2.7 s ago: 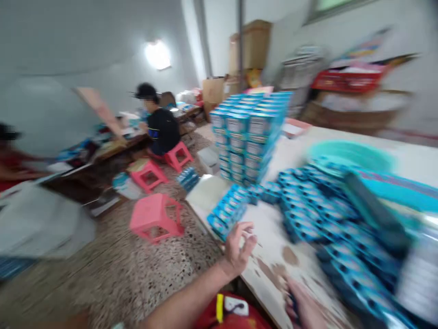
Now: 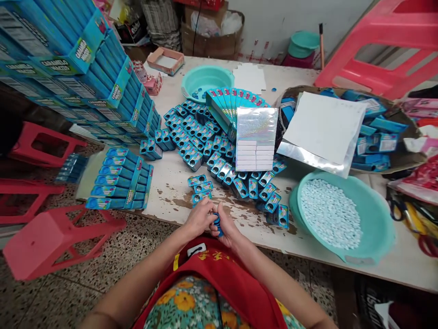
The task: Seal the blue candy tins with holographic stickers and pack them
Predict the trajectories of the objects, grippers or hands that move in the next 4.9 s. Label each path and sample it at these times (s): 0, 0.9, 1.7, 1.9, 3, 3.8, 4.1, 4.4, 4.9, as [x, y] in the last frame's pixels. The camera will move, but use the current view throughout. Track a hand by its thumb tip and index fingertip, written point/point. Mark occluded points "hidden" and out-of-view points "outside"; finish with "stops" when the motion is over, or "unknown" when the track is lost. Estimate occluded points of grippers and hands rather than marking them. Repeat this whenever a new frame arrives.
blue candy tin: [197, 181] [197, 181] [187, 181] [186, 180] [199, 178] stops
left hand: [216, 214]/[219, 216] [211, 198]/[213, 191] [187, 176]/[191, 172] [178, 173]/[182, 172] [194, 179]/[191, 175] [199, 186]/[200, 185] [198, 187]/[199, 181] [199, 187]/[199, 180] [197, 194]/[196, 192]
right hand: [218, 200]/[213, 213] [210, 196]/[211, 204] [215, 196]/[213, 204] [215, 195]/[214, 202] [213, 189]/[212, 190] [213, 186]/[211, 186] [218, 192]/[219, 191] [215, 193]/[219, 195] [220, 191]/[218, 191]

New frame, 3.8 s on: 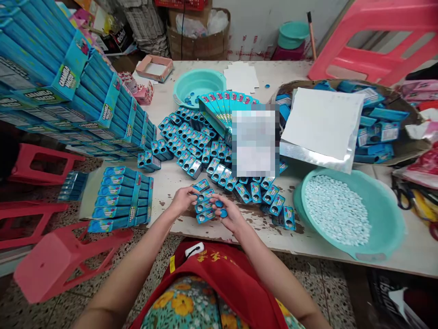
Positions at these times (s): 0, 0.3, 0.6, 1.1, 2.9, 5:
left hand: [201, 198]/[202, 196] [200, 197]/[201, 191] [201, 197]/[200, 189] [200, 205]/[199, 203] [192, 198]/[186, 192] [215, 139]/[213, 138]
right hand: [216, 198]/[214, 197] [221, 203]/[222, 201] [218, 204]/[223, 205] [223, 202]/[221, 201] [210, 207]/[216, 193] [241, 178]/[234, 172]

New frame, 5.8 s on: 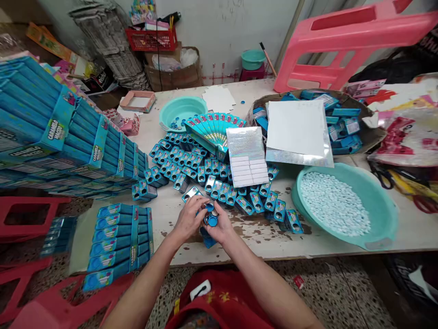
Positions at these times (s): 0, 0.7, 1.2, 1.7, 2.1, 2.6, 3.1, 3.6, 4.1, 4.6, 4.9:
handful of round blue caps: [211, 218] [212, 220] [213, 222] [215, 220] [209, 227] [217, 227] [224, 228] [234, 225] [239, 219] [230, 219] [235, 223]
left hand: [205, 209]/[211, 202] [204, 220]/[203, 217] [182, 199]/[183, 198] [188, 199]/[186, 192] [201, 214]/[202, 211] [193, 205]/[190, 200] [219, 221]/[220, 214] [210, 191]/[210, 188] [211, 187]/[210, 179] [224, 209]/[228, 211] [216, 192]/[215, 187]

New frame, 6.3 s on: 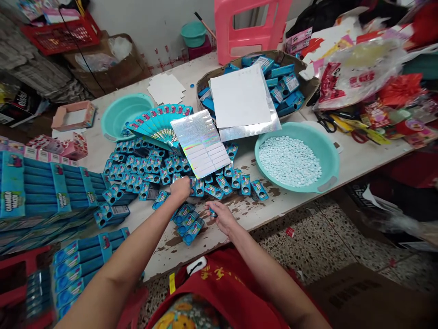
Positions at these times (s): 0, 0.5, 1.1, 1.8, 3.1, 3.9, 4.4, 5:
handful of round blue caps: [212, 213] [212, 218] [218, 215] [210, 237] hidden hidden hidden hidden
left hand: [191, 192]/[187, 184] [209, 212]/[211, 211] [198, 190]/[198, 189] [202, 196]/[198, 194] unknown
right hand: [209, 202]/[207, 205] [208, 205]/[207, 206] [217, 204]/[214, 208] [207, 240]/[208, 234] [234, 190]/[235, 187] [227, 191]/[227, 187] [220, 184]/[222, 180] [173, 160]/[165, 148]

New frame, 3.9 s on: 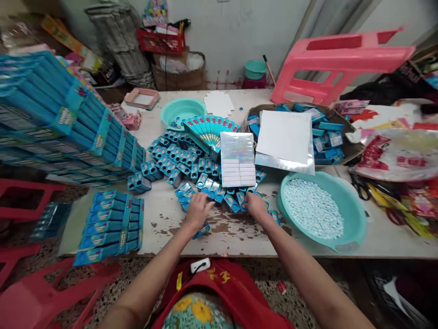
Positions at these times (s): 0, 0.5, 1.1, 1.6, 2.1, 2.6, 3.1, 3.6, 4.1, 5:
blue candy tin: hidden hidden hidden [192, 204] [192, 204] [192, 204] [192, 204] [192, 204] [192, 204] [171, 223]
blue candy tin: [197, 211] [197, 211] [197, 211] [197, 211] [197, 211] [198, 217] [195, 215] [155, 214] [157, 209] [161, 201]
blue candy tin: [198, 219] [198, 219] [198, 219] [198, 219] [198, 219] [204, 226] [201, 223] [160, 222] [161, 217] [164, 209]
blue candy tin: [202, 230] [202, 230] [202, 230] [202, 230] [202, 230] [207, 236] [204, 231] [163, 230] [165, 225] [168, 217]
blue candy tin: [183, 190] [183, 190] [183, 190] [183, 190] [183, 190] [183, 190] [183, 190] [183, 190] [183, 190] [180, 237]
blue candy tin: [187, 197] [187, 197] [187, 197] [187, 197] [187, 197] [187, 197] [187, 197] [187, 197] [187, 197] [176, 229]
blue cardboard display tray: hidden hidden [192, 129] [140, 130] [163, 224] [163, 224] [163, 224] [166, 226] [173, 226] [172, 222]
left hand: [214, 202]/[210, 195] [195, 191]/[190, 181] [200, 126]/[199, 132] [156, 147]/[155, 153] [191, 231]/[181, 211] [202, 242]/[207, 217] [199, 238]/[205, 214] [159, 232]/[158, 206] [178, 217]/[172, 193] [177, 239]/[175, 217]
right hand: [246, 206]/[247, 203] [244, 197]/[247, 194] [217, 160]/[216, 147] [196, 151]/[200, 134] [203, 236]/[206, 205] [209, 232]/[209, 214] [199, 262]/[195, 258] [178, 236]/[176, 230] [186, 229]/[190, 227] [191, 233]/[185, 227]

